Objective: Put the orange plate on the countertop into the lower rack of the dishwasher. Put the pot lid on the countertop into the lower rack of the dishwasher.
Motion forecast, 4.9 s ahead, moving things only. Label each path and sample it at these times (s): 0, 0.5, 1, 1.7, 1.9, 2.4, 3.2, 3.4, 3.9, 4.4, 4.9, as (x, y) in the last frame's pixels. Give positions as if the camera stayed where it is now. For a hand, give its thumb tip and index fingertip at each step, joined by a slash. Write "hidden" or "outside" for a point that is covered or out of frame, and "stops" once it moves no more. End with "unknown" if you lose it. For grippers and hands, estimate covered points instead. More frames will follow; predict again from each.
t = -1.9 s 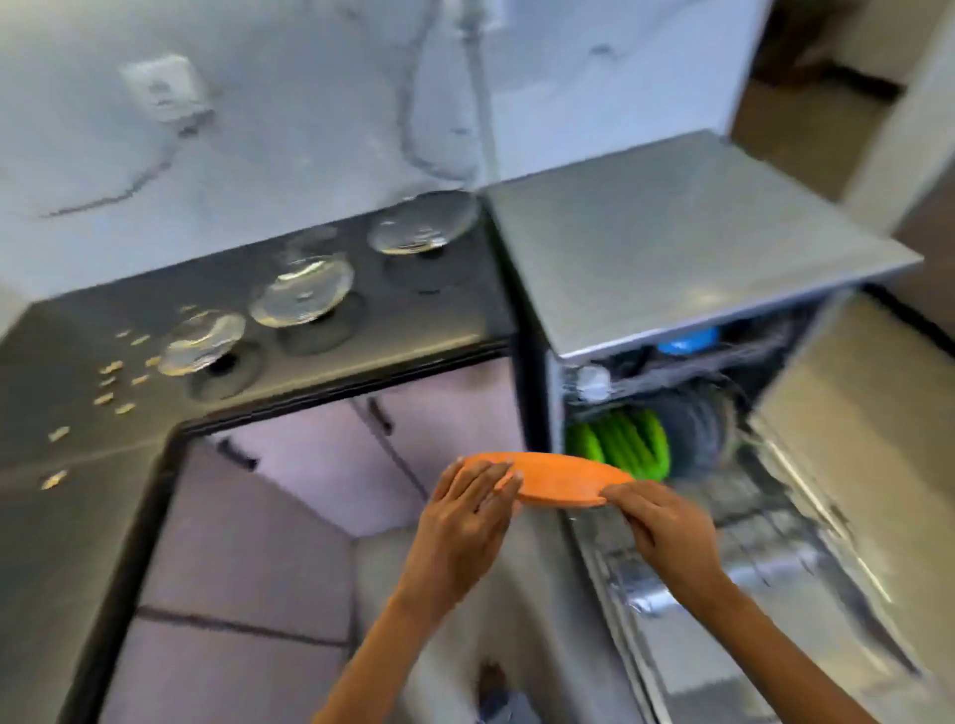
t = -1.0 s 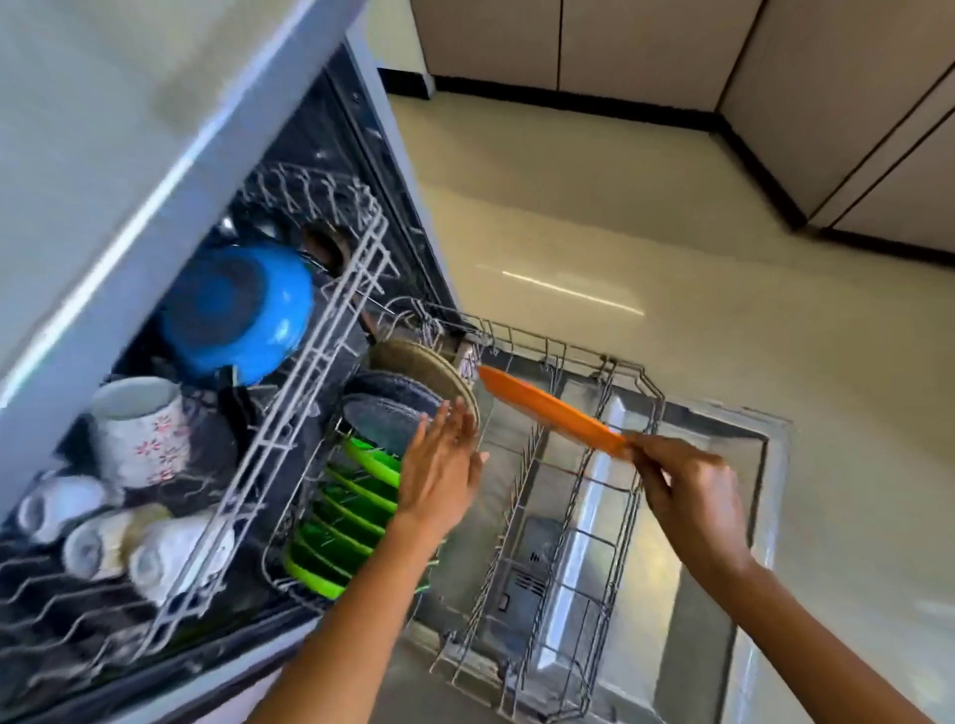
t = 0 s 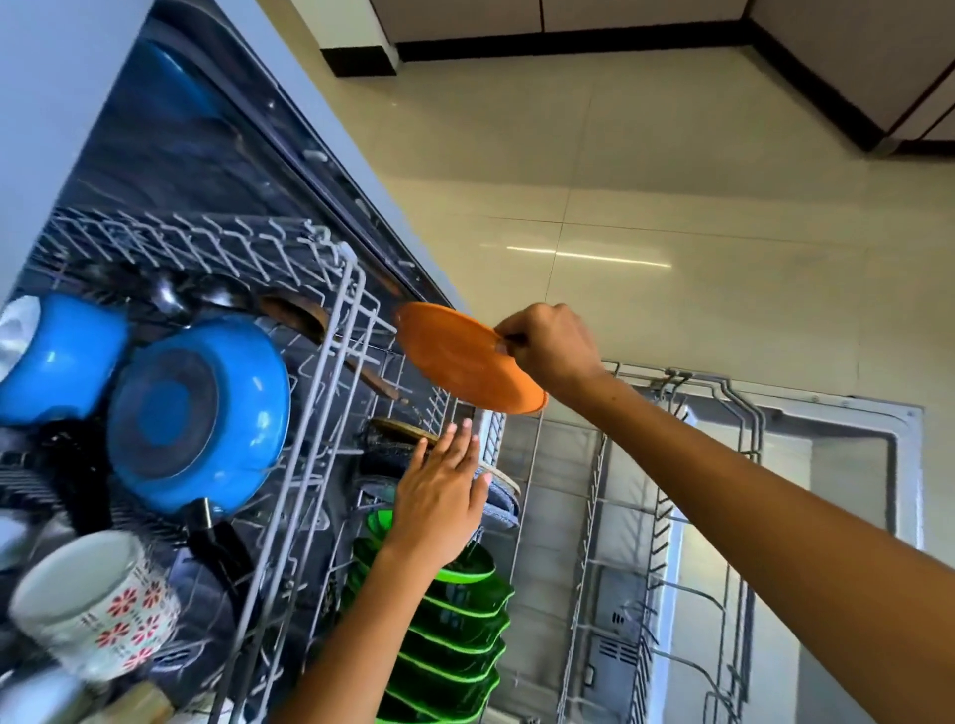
orange plate: (469, 360) (478, 389) (474, 389) (471, 375) (472, 385) (465, 402) (478, 398) stops
left hand: (492, 468)/(479, 427) (488, 467)/(480, 422) (490, 466)/(481, 423) (486, 472)/(479, 424) (485, 473)/(478, 425) (489, 472)/(482, 423) (509, 493)/(495, 452) (526, 693)/(507, 617) unknown
right hand: (505, 335)/(491, 328) (502, 359)/(493, 347) (502, 361)/(491, 350) (509, 336)/(484, 317) (505, 346)/(484, 329) (480, 372)/(454, 332) (588, 441)/(560, 431) (639, 569)/(581, 542) unknown

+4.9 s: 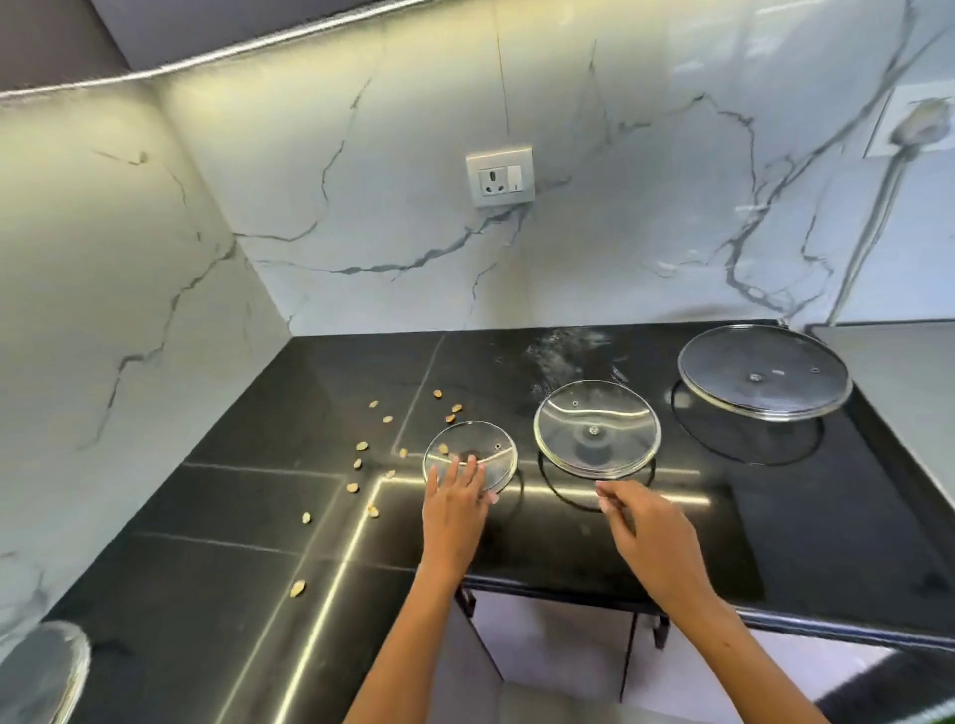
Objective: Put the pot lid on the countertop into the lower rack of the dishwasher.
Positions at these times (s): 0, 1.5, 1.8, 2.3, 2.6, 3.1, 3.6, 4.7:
small glass pot lid: (470, 457) outside outside outside outside outside outside outside
left hand: (491, 526)/(482, 489) outside outside outside outside outside outside outside
right hand: (602, 505)/(596, 489) outside outside outside outside outside outside outside

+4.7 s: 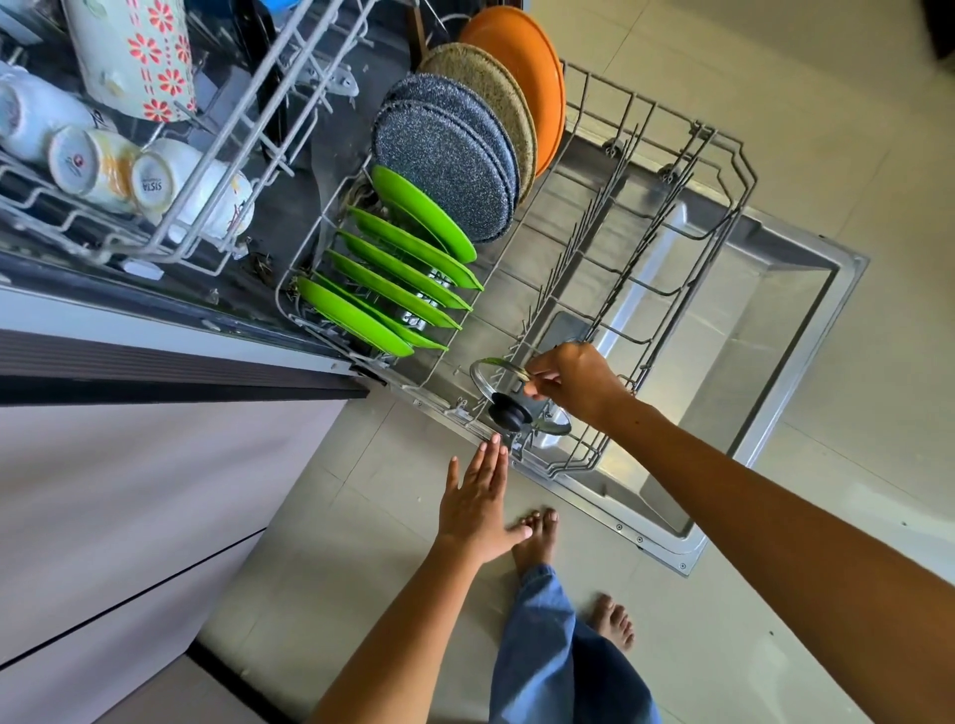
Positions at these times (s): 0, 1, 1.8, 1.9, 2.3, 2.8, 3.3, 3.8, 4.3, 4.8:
small glass pot lid: (518, 397) (513, 400) (514, 398) (514, 397) (518, 404) (520, 403) (526, 388) (519, 403) (522, 382) (513, 369)
right hand: (528, 385)/(525, 378) (520, 416)/(512, 406) (534, 408)/(521, 400) (530, 410)/(519, 401) (536, 429)/(526, 423) (535, 425)/(525, 416) (538, 397)/(536, 396) (539, 449)/(525, 435) (534, 395)/(532, 394) (517, 374)/(517, 363)

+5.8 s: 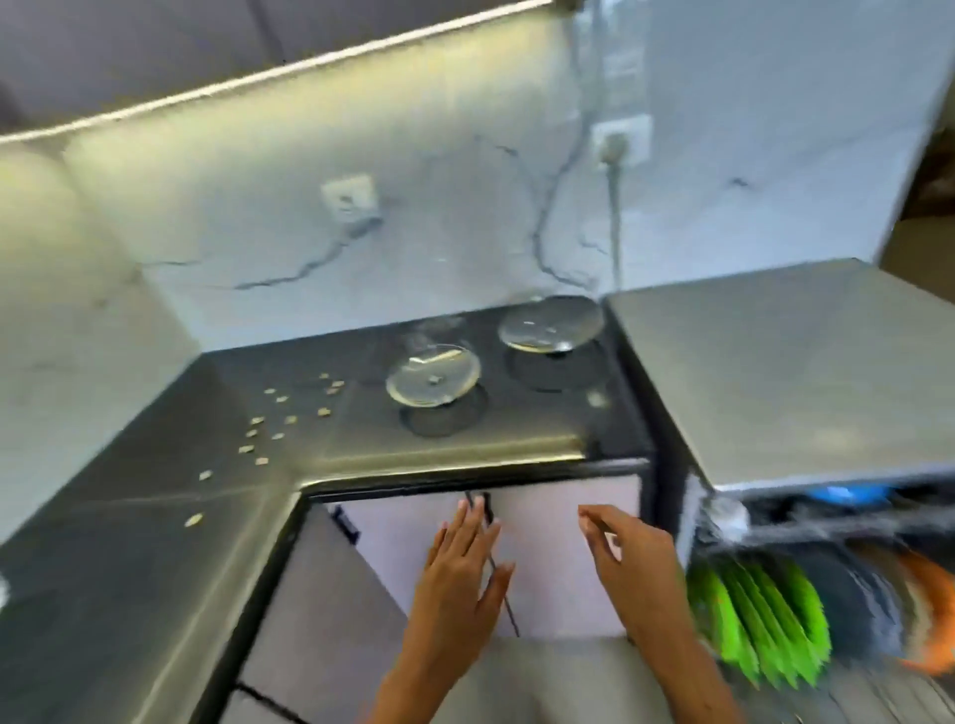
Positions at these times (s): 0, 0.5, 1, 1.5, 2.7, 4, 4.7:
medium glass pot lid: (433, 376) (433, 376) (443, 368) (712, 505) outside outside outside
left hand: (508, 549)/(502, 525) (417, 425)/(422, 413) (443, 397)/(448, 389) (696, 523)/(701, 514) outside outside outside
right hand: (586, 525)/(579, 517) (456, 378)/(452, 372) (521, 379)/(520, 368) (753, 529)/(748, 507) outside outside outside

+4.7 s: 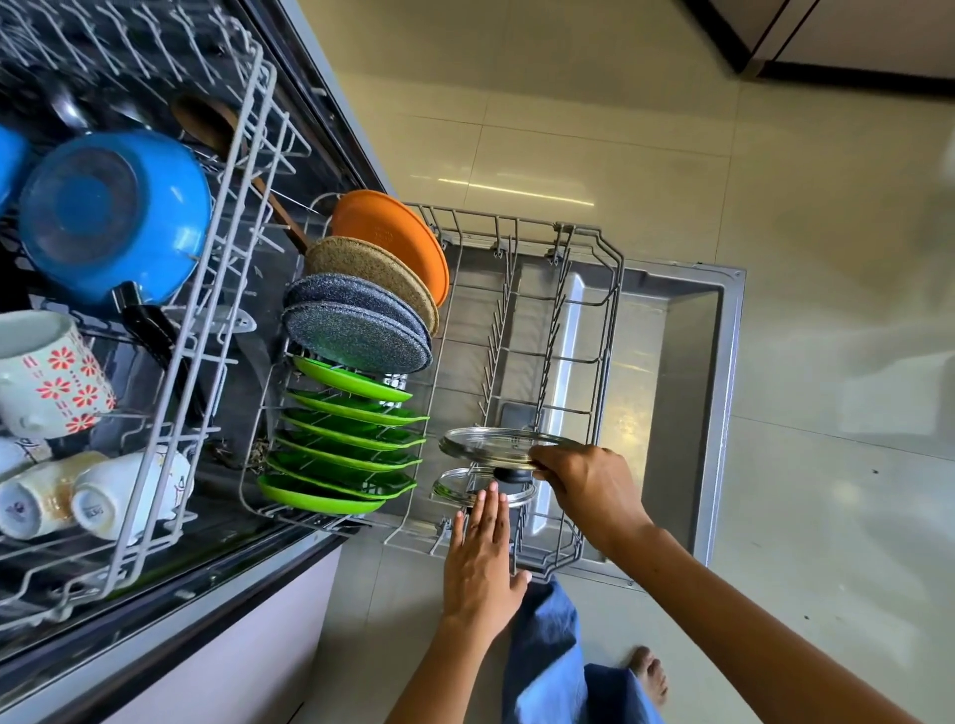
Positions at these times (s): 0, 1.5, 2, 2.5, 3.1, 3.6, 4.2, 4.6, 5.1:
medium glass pot lid: (510, 449) (501, 442) (500, 431) (500, 413) (516, 407) stops
left hand: (537, 610)/(503, 507) (534, 610)/(498, 514) (540, 612)/(500, 509) (538, 608)/(501, 506) (482, 600)/(468, 549) unknown
right hand: (544, 475)/(547, 481) (542, 471)/(541, 473) (544, 457)/(535, 462) (551, 407)/(537, 401) (532, 499)/(516, 491) unknown

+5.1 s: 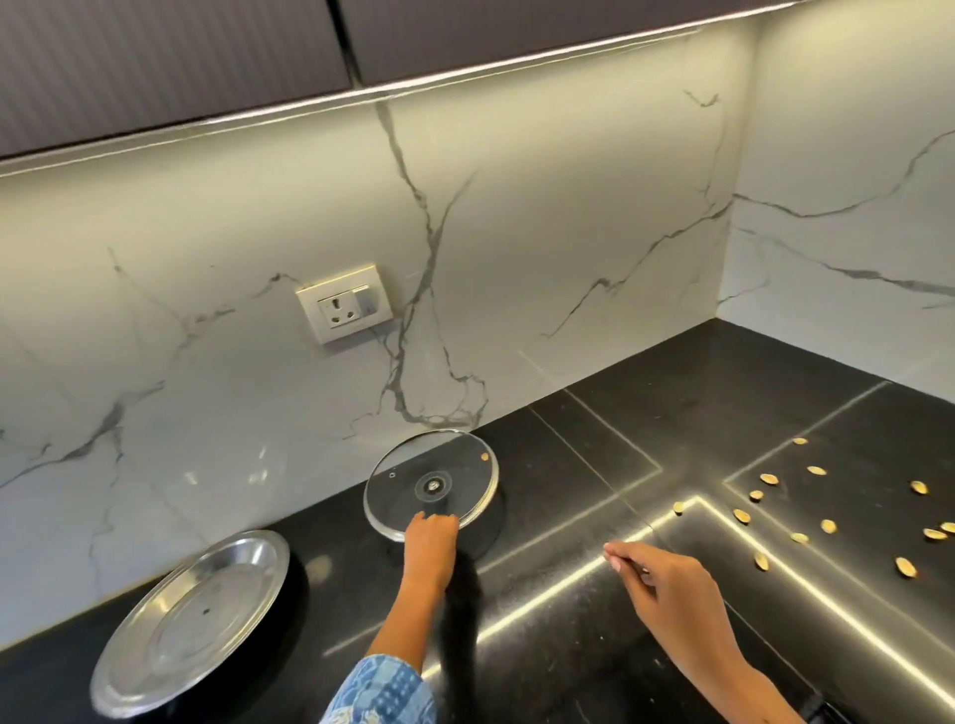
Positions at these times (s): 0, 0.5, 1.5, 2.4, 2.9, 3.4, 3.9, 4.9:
large glass pot lid: (431, 484) (469, 540) hidden hidden hidden hidden hidden hidden
left hand: (447, 553)/(451, 540) (446, 638)/(454, 616) unknown
right hand: (611, 578)/(603, 557) (683, 619)/(675, 595) unknown

